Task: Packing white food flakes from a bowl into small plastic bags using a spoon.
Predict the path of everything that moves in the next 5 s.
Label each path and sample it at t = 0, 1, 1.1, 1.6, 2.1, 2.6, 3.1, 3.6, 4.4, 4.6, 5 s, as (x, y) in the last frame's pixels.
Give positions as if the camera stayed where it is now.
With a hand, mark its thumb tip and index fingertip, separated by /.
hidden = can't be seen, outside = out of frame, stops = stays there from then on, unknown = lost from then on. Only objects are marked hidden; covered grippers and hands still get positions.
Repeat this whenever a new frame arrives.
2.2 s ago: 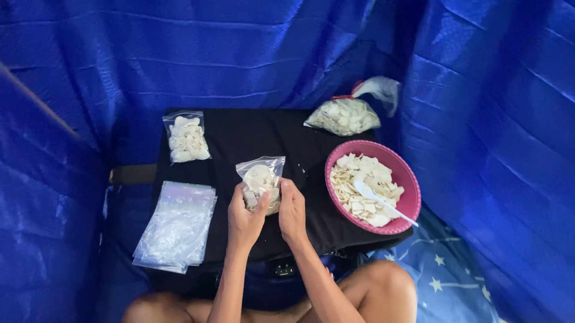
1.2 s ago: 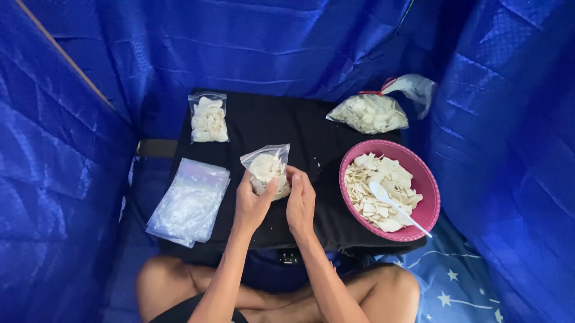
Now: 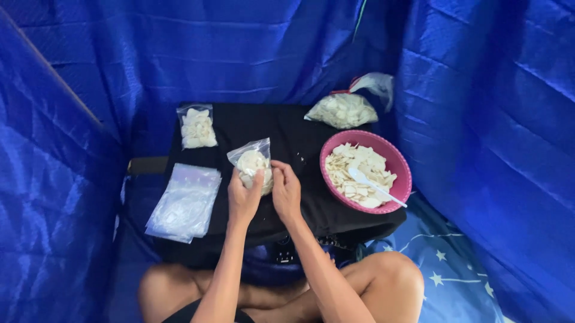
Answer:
small zip bag of white flakes: (252, 166) (249, 165) (248, 164) (255, 156) (261, 176) (266, 182) (264, 195) (272, 194) (298, 192) (306, 199) (304, 197)
white plastic spoon: (371, 184) (371, 184) (371, 184) (371, 184) (371, 184) (371, 184) (371, 184) (371, 184) (376, 189) (395, 184) (390, 182)
left hand: (264, 173)/(251, 162) (260, 172)/(247, 160) (260, 170)/(245, 158) (264, 173)/(240, 154) (260, 183)/(260, 176) (274, 199)/(264, 182) (269, 194)/(266, 188) (272, 192)/(276, 181) (303, 188)/(303, 179) (311, 196)/(311, 187) (311, 195)/(309, 186)
right hand: (278, 171)/(271, 163) (275, 172)/(270, 163) (275, 171)/(269, 162) (256, 175)/(258, 156) (262, 195)/(251, 185) (283, 169)/(277, 164) (277, 171)/(273, 175) (287, 175)/(285, 176) (380, 193)/(380, 189) (406, 191)/(402, 190) (365, 199)/(363, 199)

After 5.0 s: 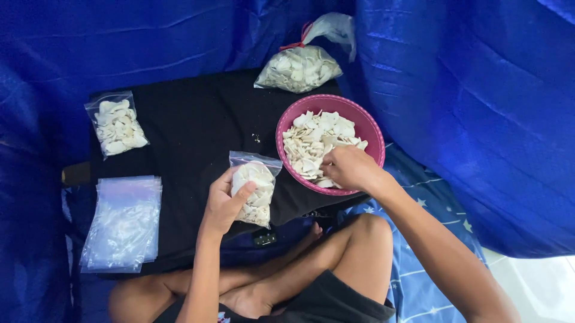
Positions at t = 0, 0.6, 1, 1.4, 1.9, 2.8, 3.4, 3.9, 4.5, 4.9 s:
white plastic spoon: (349, 146) (338, 148) (328, 128) (358, 149) (325, 151) (355, 131) (334, 150) (341, 131) (350, 153) (343, 156)
right hand: (326, 170)/(324, 169) (350, 151)/(356, 164) (335, 128)/(336, 136) (373, 142)/(376, 152) (332, 153)/(329, 157) (371, 130)/(372, 134) (338, 155)/(336, 159) (354, 137)/(351, 131) (366, 154)/(369, 163) (332, 181)/(333, 186)

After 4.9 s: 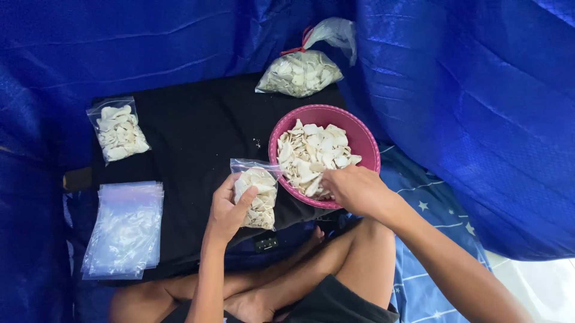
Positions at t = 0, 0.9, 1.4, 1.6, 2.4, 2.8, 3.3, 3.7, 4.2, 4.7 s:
small zip bag of white flakes: (256, 194) (255, 194) (254, 194) (240, 195) (206, 190) stops
white plastic spoon: (343, 160) (329, 166) (327, 176) stops
left hand: (259, 190)/(257, 182) (259, 190)/(258, 182) (260, 196)/(255, 184) (252, 198)/(246, 187) (218, 190)/(212, 182) (213, 186)/(206, 173) (202, 179)/(197, 179) (192, 169)/(192, 172) (194, 162)/(193, 167) (210, 176)/(208, 173)
right hand: (332, 185)/(334, 190) (345, 169)/(342, 172) (284, 170)/(276, 166) (250, 175)/(252, 180) (224, 179)/(217, 149) (202, 214)/(204, 170) (204, 215)/(211, 189) stops

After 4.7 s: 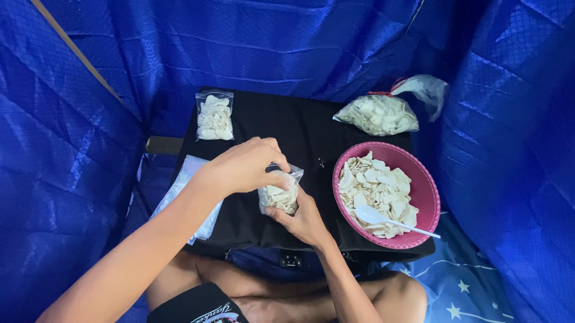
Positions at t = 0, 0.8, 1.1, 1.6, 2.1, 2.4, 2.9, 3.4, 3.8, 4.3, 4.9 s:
small zip bag of white flakes: (279, 191) (277, 186) (253, 176) (270, 180) (273, 179) (274, 181) (313, 197) stops
white plastic spoon: (389, 221) (389, 221) (389, 221) (389, 221) (389, 221) (389, 221) (399, 219) (396, 182) (380, 193) stops
left hand: (288, 181)/(285, 179) (285, 193)/(278, 169) (249, 165)/(245, 149) (281, 173)/(271, 162) (289, 180)/(273, 163) (288, 180)/(273, 166) (327, 195)/(316, 184) (326, 194)/(317, 187) (327, 197)/(318, 188) (326, 199)/(319, 174) (325, 197)/(320, 172)
right hand: (264, 213)/(276, 193) (273, 212)/(274, 193) (274, 205)/(278, 179) (285, 159)/(284, 142) (293, 164)/(291, 158) (381, 183)/(378, 174) (412, 226)/(409, 228) (401, 196)/(394, 182) (385, 205)/(379, 189) stops

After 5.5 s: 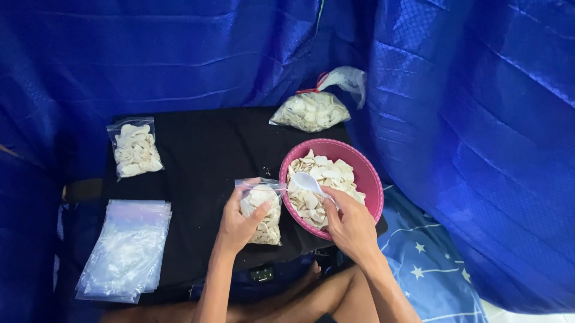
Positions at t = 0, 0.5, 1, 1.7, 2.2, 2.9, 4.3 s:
small zip bag of white flakes: (261, 211) (262, 211) (263, 212) (262, 214) (262, 212) (262, 211) (226, 224)
white plastic spoon: (320, 191) (321, 191) (337, 176) (365, 196) (361, 172) (353, 197) (339, 204)
left hand: (273, 208)/(263, 186) (274, 208)/(263, 186) (274, 208)/(262, 186) (276, 209)/(265, 186) (275, 210)/(265, 187) (274, 209)/(264, 188) (214, 218)/(206, 221)
right hand: (328, 202)/(321, 190) (329, 201)/(322, 189) (345, 189)/(338, 178) (393, 193)/(379, 201) (382, 181)/(368, 181) (368, 200)/(361, 206) (246, 212)/(249, 214)

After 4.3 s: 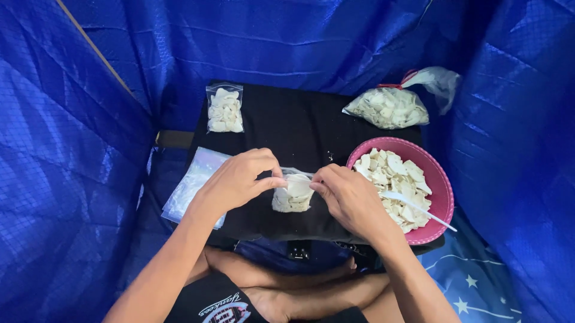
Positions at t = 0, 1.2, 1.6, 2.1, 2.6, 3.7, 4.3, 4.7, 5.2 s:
small zip bag of white flakes: (293, 190) (284, 180) (283, 181) (282, 181) (283, 179) (262, 196) (266, 187) (265, 178) (277, 165)
left hand: (284, 182)/(276, 183) (296, 147)/(291, 154) (281, 153)/(285, 156) (274, 152)/(275, 167) (282, 156)/(284, 151) (276, 187)/(273, 173) (274, 179)/(275, 181) (264, 166)/(266, 166) (275, 155)/(280, 154)
right hand: (314, 184)/(315, 188) (276, 194)/(278, 180) (276, 199)/(282, 175) (274, 200)/(281, 175) (277, 198)/(282, 176) (285, 186)/(280, 186) (288, 179)/(288, 180) (305, 169)/(302, 158) (284, 189)/(297, 153)

